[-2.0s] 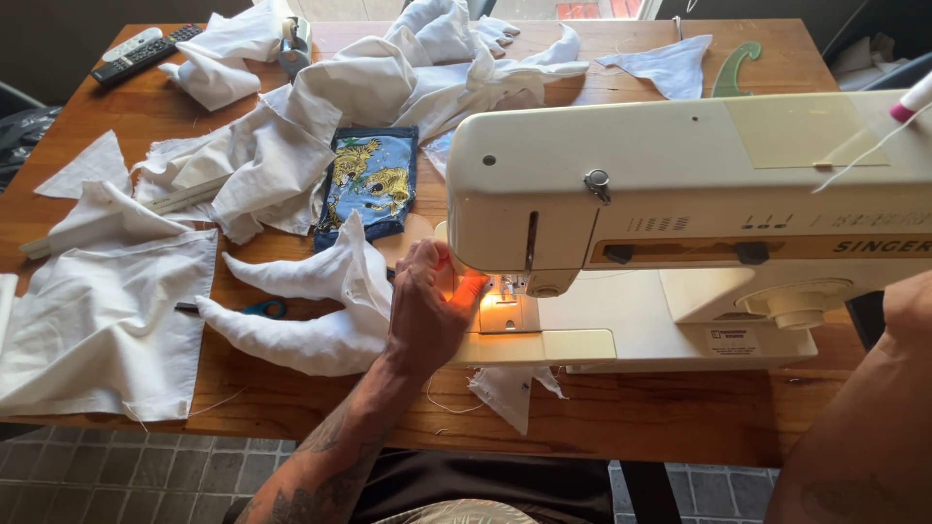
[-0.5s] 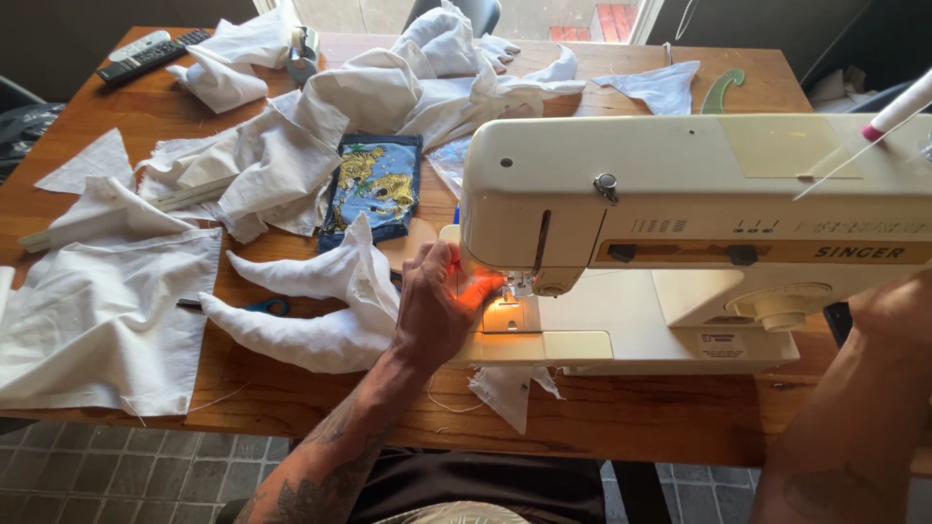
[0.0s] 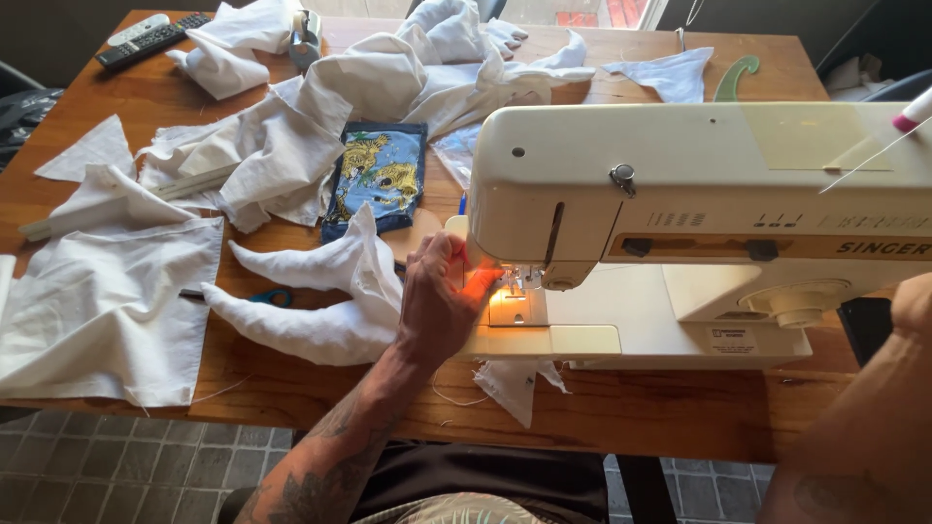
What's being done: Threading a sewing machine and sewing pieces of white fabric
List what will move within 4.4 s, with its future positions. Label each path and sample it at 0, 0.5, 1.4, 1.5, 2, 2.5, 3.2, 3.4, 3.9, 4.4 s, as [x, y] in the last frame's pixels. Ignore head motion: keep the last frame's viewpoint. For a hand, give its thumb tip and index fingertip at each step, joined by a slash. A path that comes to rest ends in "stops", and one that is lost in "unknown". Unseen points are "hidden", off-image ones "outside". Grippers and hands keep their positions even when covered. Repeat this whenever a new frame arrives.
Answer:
stuffed white two-pronged fabric piece: [339, 298] [339, 298] [339, 298] [339, 298] [336, 290] [226, 286] [96, 253] [208, 244] [314, 267] [315, 266]
metal bobbin cover slide plate: [518, 311] [518, 311] [519, 336] stops
small rectangular white fabric piece: hidden hidden [399, 291] [399, 291] [404, 292] [382, 286] [381, 337] stops
left hand: [503, 273]/[467, 267] [470, 258]/[463, 250] [499, 339]/[488, 317] [489, 352]/[481, 330] [374, 370]/[372, 315] [203, 316]/[191, 297] [5, 287]/[26, 257] [198, 281]/[179, 250] [377, 321]/[365, 277] [385, 343]/[368, 274]

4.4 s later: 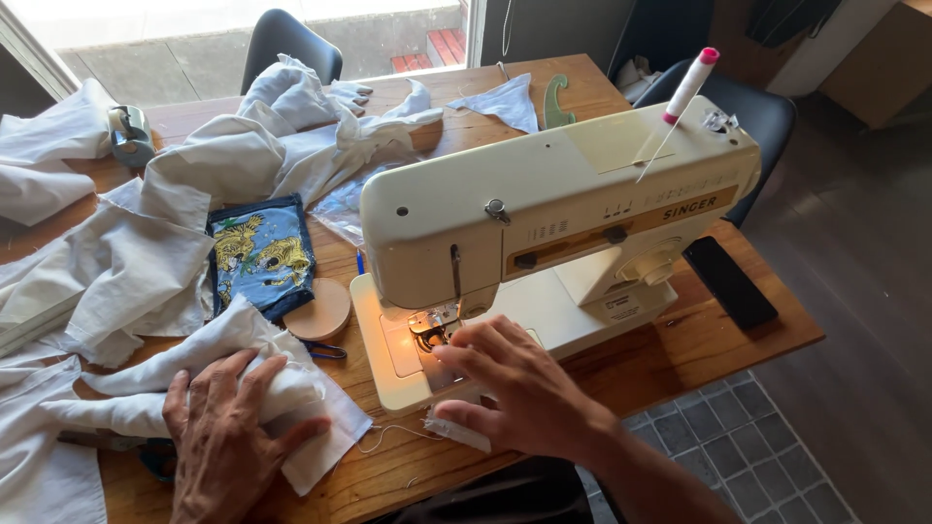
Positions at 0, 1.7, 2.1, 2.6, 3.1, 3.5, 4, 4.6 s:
strand of white thread: [654, 157] [701, 141] [685, 156] [670, 228] [707, 217] [723, 223] [684, 268] [662, 223]
left hand: [323, 426]/[282, 363] [590, 313]/[580, 305] [580, 289]/[560, 287] [674, 374]/[663, 359] [585, 374]/[587, 352] [633, 431]/[621, 421] [549, 506]/[584, 463] [688, 272]/[702, 292]
right hand: [441, 408]/[441, 355] [761, 197]/[730, 187] [768, 261]/[746, 255] [660, 327]/[614, 312] [730, 282]/[693, 318] [780, 266]/[752, 302] [745, 341]/[707, 379] [768, 331]/[743, 340]

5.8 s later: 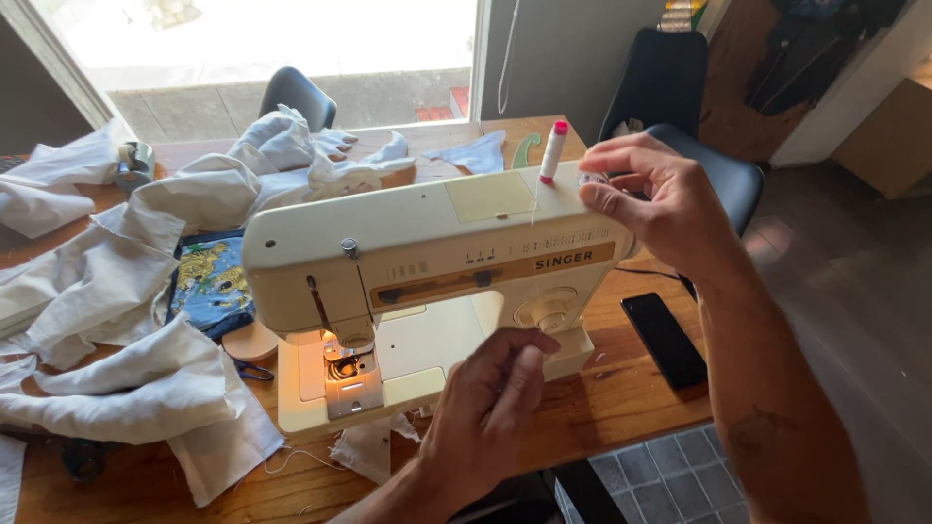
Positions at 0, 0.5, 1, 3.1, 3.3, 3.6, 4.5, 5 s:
small clear bobbin: [591, 182] hidden hidden hidden hidden hidden hidden outside
strand of white thread: [530, 277] [512, 351] [484, 382] hidden hidden [331, 455] outside outside
left hand: [534, 351]/[555, 355] [497, 442]/[516, 443] [455, 461]/[478, 464] [211, 456]/[236, 441] [244, 447]/[267, 431] [337, 471]/[371, 457] outside/[337, 502] [389, 523]/[393, 515]
right hand: [586, 183]/[580, 170] [587, 181]/[578, 175] [540, 353]/[537, 337] unknown

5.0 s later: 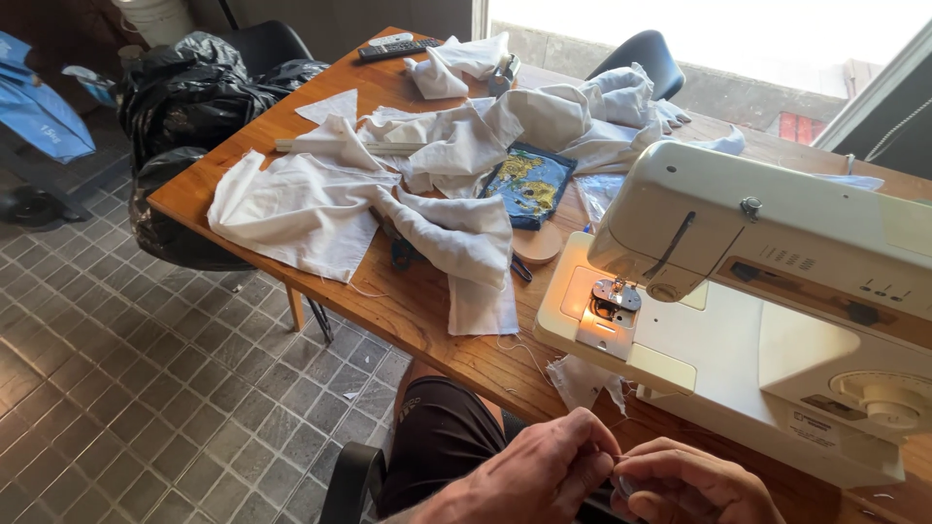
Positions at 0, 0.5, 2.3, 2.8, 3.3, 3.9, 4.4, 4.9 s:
small clear bobbin: [619, 483] [636, 455] [609, 464] [620, 449] [597, 430] [584, 426] [585, 425] [587, 418]
strand of white thread: [603, 451] [604, 444] [757, 447] [752, 441] [742, 458] [740, 457] [748, 457] [754, 456]
left hand: [609, 458]/[610, 454] [581, 441]/[577, 448] unknown
right hand: [634, 507]/[614, 480] [653, 469]/[621, 440] [613, 470]/[609, 456] [623, 473]/[608, 425] [616, 442]/[581, 416] [593, 441]/[580, 417] [589, 445]/[587, 414] [582, 439]/[593, 418]

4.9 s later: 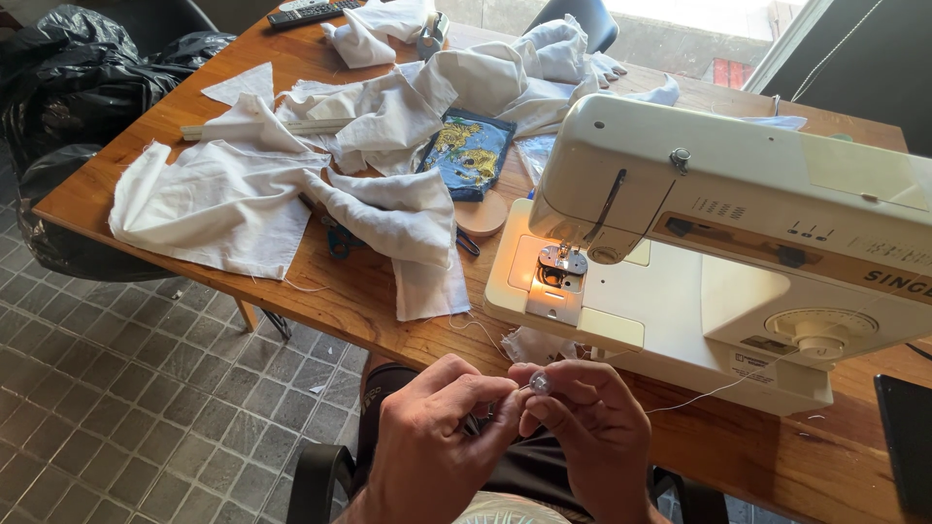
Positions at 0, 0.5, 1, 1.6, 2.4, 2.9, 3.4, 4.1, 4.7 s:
small clear bobbin: [539, 383] [542, 387] [542, 392] [539, 393] [535, 400] [542, 409] [559, 401] [559, 393] [548, 388]
strand of white thread: [696, 399] [686, 393] [676, 393] [681, 401] [679, 396] [693, 393] [698, 394] [689, 395] [682, 392]
left hand: [523, 392]/[523, 394] [525, 394]/[526, 395] [527, 394]/[524, 396] [527, 397]/[525, 379] [535, 407]/[534, 381] [546, 422]/[546, 388] [544, 411]/[538, 398] [542, 397]/[535, 399] [536, 393]/[530, 387]
right hand: [535, 404]/[544, 382] [538, 405]/[556, 384] [542, 404]/[561, 398] [545, 405]/[554, 392] [542, 412]/[544, 398] [544, 421]/[552, 410] [565, 415]/[572, 407] [562, 408]/[574, 404] [548, 407]/[564, 407]

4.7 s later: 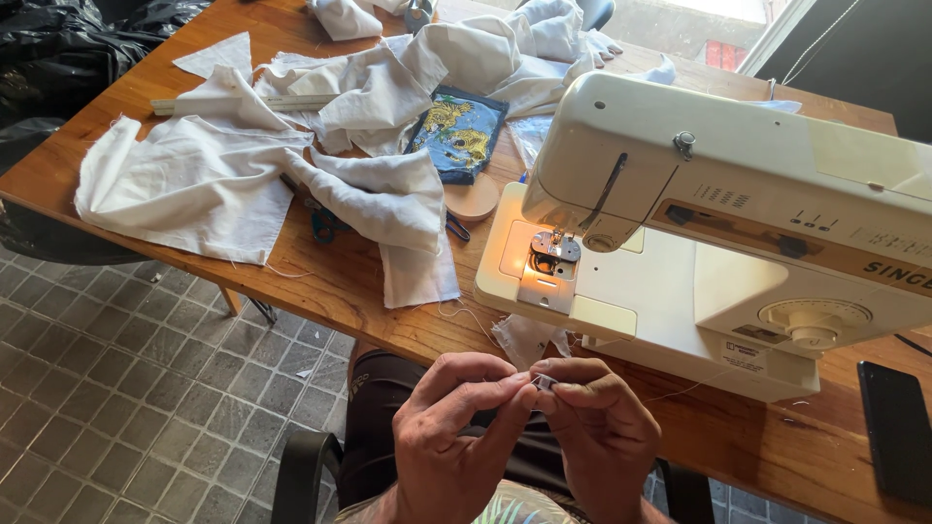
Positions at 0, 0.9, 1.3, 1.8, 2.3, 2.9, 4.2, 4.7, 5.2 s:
left hand: [532, 391]/[526, 385] [526, 404]/[532, 385] [525, 402]/[534, 387] [519, 403]/[530, 387] [523, 402]/[532, 389] [520, 407]/[532, 388] [526, 411]/[536, 388] [521, 403]/[533, 379] [516, 401]/[535, 378]

